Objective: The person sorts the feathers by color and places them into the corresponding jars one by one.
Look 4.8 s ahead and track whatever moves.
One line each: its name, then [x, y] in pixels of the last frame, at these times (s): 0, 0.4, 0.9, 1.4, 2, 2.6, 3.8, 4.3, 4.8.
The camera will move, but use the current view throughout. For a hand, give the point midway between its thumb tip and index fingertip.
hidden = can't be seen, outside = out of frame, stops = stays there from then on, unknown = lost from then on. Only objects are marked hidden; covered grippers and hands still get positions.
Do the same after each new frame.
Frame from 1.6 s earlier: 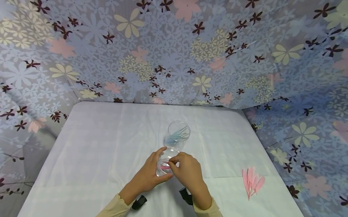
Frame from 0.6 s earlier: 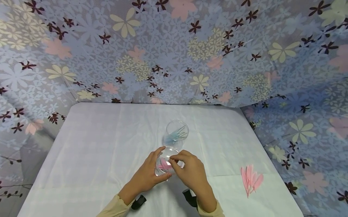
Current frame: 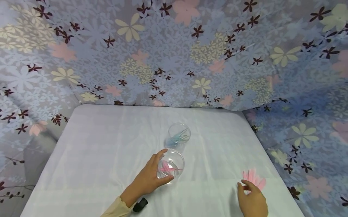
pink feather: hidden hidden hidden hidden hidden [245, 173] [175, 165] [168, 162] [174, 165]
right hand: [243, 180] [263, 199] [261, 201] [258, 198] [255, 199] [256, 189] [195, 170] [189, 167] [197, 167]

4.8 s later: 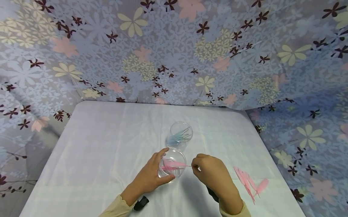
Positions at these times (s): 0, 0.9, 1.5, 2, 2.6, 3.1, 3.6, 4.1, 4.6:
pink feather: [176, 165] [168, 165] stops
pink feather: hidden hidden hidden hidden [245, 180] [245, 180] [248, 179] [233, 159] [196, 158]
right hand: [199, 168] [177, 163] [176, 164] [232, 166] [263, 201] [259, 202] [260, 201] [251, 178] [218, 169]

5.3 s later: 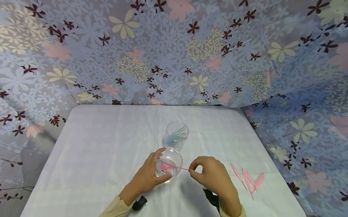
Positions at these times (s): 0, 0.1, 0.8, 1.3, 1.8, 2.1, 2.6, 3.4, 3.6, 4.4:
pink feather: [171, 166] [170, 166] [165, 166] [164, 165] stops
pink feather: [245, 178] [245, 178] [245, 178] [245, 178] [245, 178] [245, 178] [245, 178] [246, 175] [248, 171] [229, 157]
right hand: [195, 170] [193, 170] [176, 163] [173, 163] [176, 161] [215, 151] [254, 186] [257, 192] [258, 184] [243, 166]

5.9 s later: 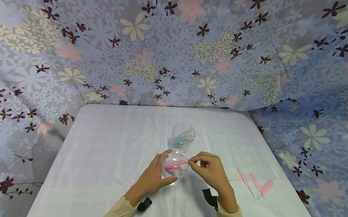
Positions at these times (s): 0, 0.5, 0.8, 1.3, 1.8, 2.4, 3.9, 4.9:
pink feather: [176, 163] [173, 163] [171, 164] [169, 164] [169, 165] [169, 165] [173, 166] [173, 166]
right hand: [193, 162] [188, 161] [183, 161] [179, 161] [178, 163] [177, 162] [258, 197] [256, 198]

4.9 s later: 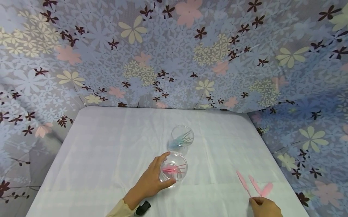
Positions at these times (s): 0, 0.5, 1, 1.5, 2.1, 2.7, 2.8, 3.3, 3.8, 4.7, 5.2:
pink feather: [243, 181] [243, 181] [245, 182] [240, 165] [193, 156] [180, 167] [177, 169] [170, 171] stops
right hand: [255, 200] [256, 202] [256, 202] [247, 183] [209, 173] [203, 170] [201, 170] [185, 167] [181, 169] [234, 159] [262, 173]

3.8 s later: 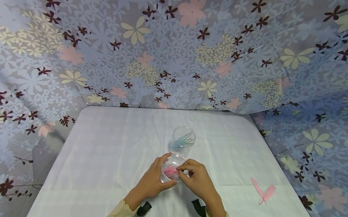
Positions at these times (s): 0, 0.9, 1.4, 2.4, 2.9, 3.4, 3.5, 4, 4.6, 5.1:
pink feather: [269, 193] [269, 193] [269, 193] [269, 193] [270, 188] [270, 182] [265, 175] [236, 156] [188, 165] [172, 174]
right hand: [182, 170] [236, 161] [264, 176] [265, 202] unknown

